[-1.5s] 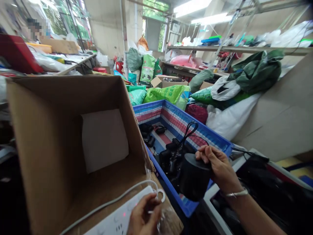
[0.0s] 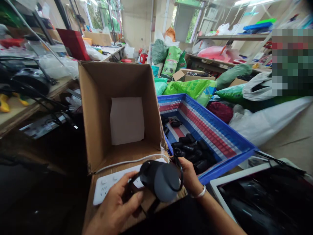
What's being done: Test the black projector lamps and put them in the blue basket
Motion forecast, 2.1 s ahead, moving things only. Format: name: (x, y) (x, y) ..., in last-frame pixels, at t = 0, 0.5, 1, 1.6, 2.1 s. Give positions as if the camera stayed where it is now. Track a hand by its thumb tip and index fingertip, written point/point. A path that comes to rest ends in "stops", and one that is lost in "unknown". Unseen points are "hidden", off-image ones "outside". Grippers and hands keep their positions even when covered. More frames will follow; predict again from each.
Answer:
black projector lamp: (159, 180) (132, 149) (145, 146) (152, 149) (152, 149)
left hand: (142, 188)/(140, 173) (119, 165)/(113, 156) (130, 158)/(125, 149) (132, 161)/(131, 152) (132, 162)/(130, 153)
right hand: (171, 163)/(171, 166) (159, 165)/(159, 167) (158, 168)/(157, 167) (156, 169)/(157, 166) (157, 168)/(158, 168)

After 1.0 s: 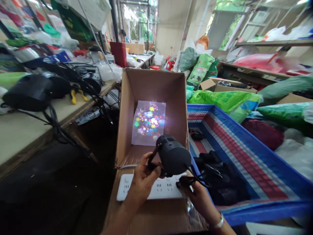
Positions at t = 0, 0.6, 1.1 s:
black projector lamp: (172, 155) (180, 161) (179, 161)
left hand: (160, 166)/(154, 155) (164, 170)/(160, 159) (163, 171)/(159, 160)

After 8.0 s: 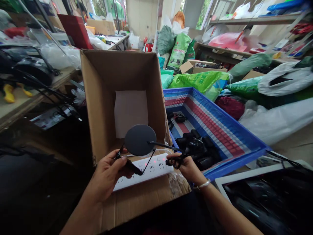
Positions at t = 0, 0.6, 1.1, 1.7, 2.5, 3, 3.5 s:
black projector lamp: (140, 141) (130, 133) (125, 139) (133, 141) (142, 141) (161, 154) (174, 160)
left hand: (130, 157)/(127, 152) (121, 145)/(118, 142) (113, 147)/(110, 141) (116, 147)/(115, 145) (129, 153)/(127, 153) (159, 174)/(157, 167) (175, 181)/(177, 173)
right hand: (171, 160)/(168, 160) (162, 165)/(157, 166) (162, 164)/(157, 164) (160, 165)/(157, 164) (167, 156)/(164, 158) unknown

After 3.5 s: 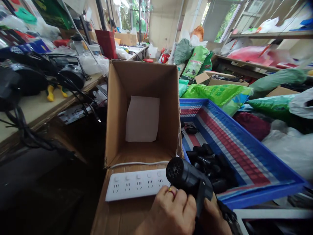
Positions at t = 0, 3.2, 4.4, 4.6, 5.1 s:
black projector lamp: hidden (246, 198) (169, 186) (167, 184) (157, 177)
right hand: (203, 198)/(196, 176) (272, 222)/(242, 176) (233, 205)/(224, 182) (210, 203)/(207, 182) (197, 170)/(196, 172)

